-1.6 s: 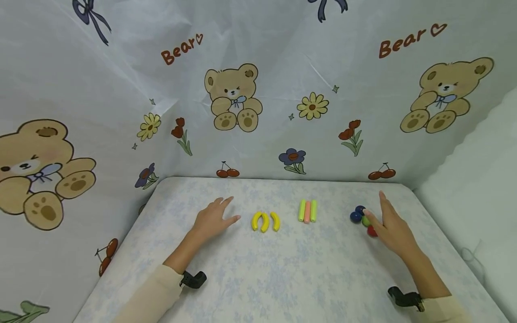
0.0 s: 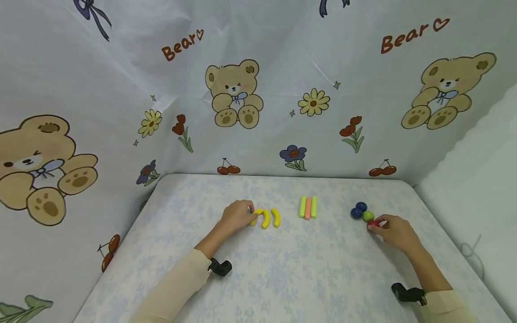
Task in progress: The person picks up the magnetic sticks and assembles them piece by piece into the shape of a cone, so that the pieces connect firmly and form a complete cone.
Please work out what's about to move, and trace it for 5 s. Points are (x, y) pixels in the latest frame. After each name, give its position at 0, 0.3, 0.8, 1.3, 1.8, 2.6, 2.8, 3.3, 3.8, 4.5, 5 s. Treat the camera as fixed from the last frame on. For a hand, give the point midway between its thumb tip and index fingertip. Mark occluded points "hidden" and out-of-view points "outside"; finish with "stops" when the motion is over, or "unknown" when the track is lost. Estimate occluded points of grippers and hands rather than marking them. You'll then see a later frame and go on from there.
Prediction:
yellow curved magnetic stick: (254, 215) (254, 215) (253, 214) (252, 215) (251, 217) (254, 222) (255, 228) (257, 238) (265, 245) (270, 249) (271, 254)
red magnetic ball: (373, 225) (374, 226) (378, 228) (365, 225) (324, 227) (314, 229) (311, 230) (300, 236) (291, 241) (288, 245) (287, 245)
left hand: (259, 216) (257, 218) (258, 217) (256, 218) (255, 220) (258, 223) (259, 228) (262, 239) (270, 247) (275, 251) (277, 255)
right hand: (377, 228) (379, 228) (382, 229) (368, 227) (327, 229) (316, 231) (314, 233) (302, 238) (293, 244) (291, 247) (290, 248)

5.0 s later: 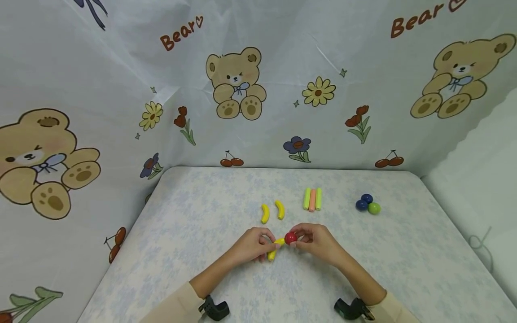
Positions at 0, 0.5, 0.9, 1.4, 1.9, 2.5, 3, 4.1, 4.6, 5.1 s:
yellow curved magnetic stick: (275, 247) (273, 252) (272, 256) (270, 258) (270, 260) (270, 261) stops
yellow curved magnetic stick: (281, 209) (281, 209) (281, 209) (281, 209) (281, 209) (281, 209) (284, 212) (300, 237) (301, 250) (297, 244)
red magnetic ball: (291, 238) (289, 242) (287, 245) (280, 246) stops
right hand: (295, 241) (292, 244) (291, 246) (289, 239) (288, 208) (285, 210) (289, 215) (304, 242) (304, 252) (300, 248)

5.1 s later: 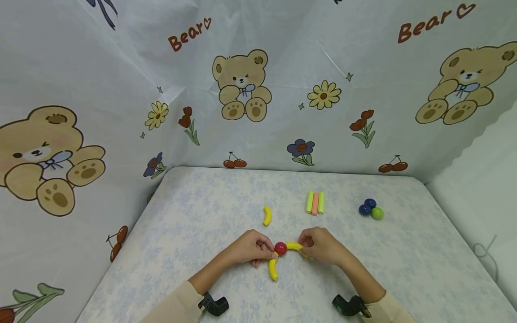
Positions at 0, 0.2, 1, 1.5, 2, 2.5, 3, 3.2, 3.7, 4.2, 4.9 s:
yellow curved magnetic stick: (299, 248) (296, 245) (295, 243) (287, 242) stops
left hand: (279, 258) (278, 258) (282, 248) stops
right hand: (302, 251) (302, 249) (306, 248) (301, 245) (315, 227) (345, 207) (363, 205) (368, 202) (376, 205) (380, 214) (381, 209)

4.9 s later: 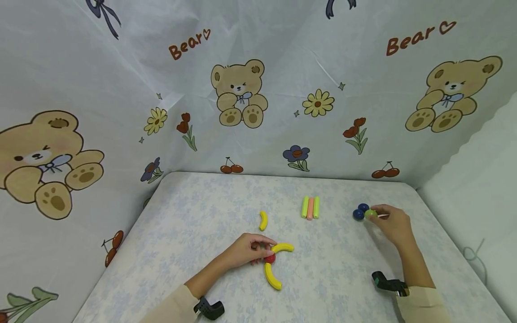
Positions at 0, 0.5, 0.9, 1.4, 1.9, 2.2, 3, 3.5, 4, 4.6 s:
yellow curved magnetic stick: (282, 247) (282, 246) (282, 247) (282, 248) (283, 248) (283, 248) (273, 245) (267, 246) (266, 247) (260, 247)
red magnetic ball: (270, 257) (270, 257) (270, 257) (270, 258) (270, 258) (269, 257) (263, 259) (259, 263) stops
green magnetic ball: (371, 215) (353, 212) (332, 215) (315, 221) (309, 231) (306, 239) (297, 244) (287, 246) (282, 243) (270, 241)
left hand: (277, 251) (277, 251) (277, 251) (278, 251) (278, 250) (281, 245) (277, 247) (271, 248) (270, 247) (268, 246)
right hand: (374, 213) (356, 209) (335, 213) (318, 221) (311, 230) (309, 238) (299, 244) (290, 246) (284, 243) (276, 234)

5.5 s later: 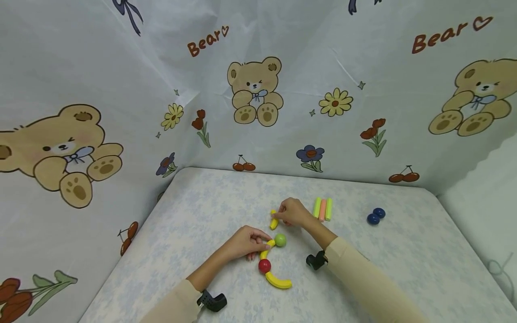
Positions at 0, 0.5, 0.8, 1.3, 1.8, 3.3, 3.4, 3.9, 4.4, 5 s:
yellow curved magnetic stick: (276, 283) (277, 283) (277, 284) (277, 283) (278, 282) (300, 276) stops
yellow curved magnetic stick: (267, 248) (267, 248) (267, 248) (267, 247) (267, 247) (271, 256) stops
yellow curved magnetic stick: (275, 220) (286, 221) (295, 224) (300, 242) (298, 245) (292, 234) stops
red magnetic ball: (265, 266) (265, 266) (265, 266) (265, 266) (265, 265) (281, 271) stops
left hand: (274, 246) (275, 246) (275, 246) (275, 245) (275, 245) (274, 247) (274, 247) (272, 233) (284, 231) (285, 233)
right hand: (279, 218) (289, 220) (296, 223) (301, 241) (298, 245) (302, 238) (302, 237) (312, 228) (353, 212) (385, 213)

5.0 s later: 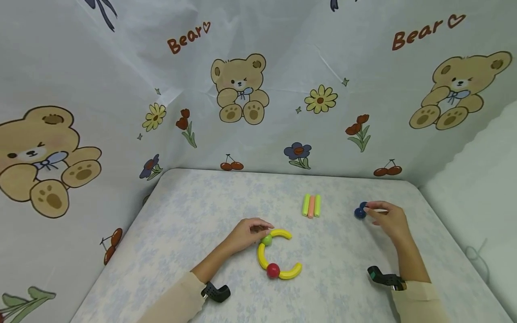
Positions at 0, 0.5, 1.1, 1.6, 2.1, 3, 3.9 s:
yellow curved magnetic stick: (281, 232) (281, 232) (281, 232) (276, 232) (275, 231) (268, 227) (268, 228)
green magnetic ball: (267, 240) (267, 240) (267, 240) (267, 240) (261, 241) (257, 241) (256, 241)
dark blue magnetic ball: (360, 214) (360, 213) (354, 217) (346, 215) (325, 217) (291, 231) (283, 232)
right hand: (371, 207) (366, 212) (359, 217) (349, 215) (328, 217) (293, 232) (285, 233)

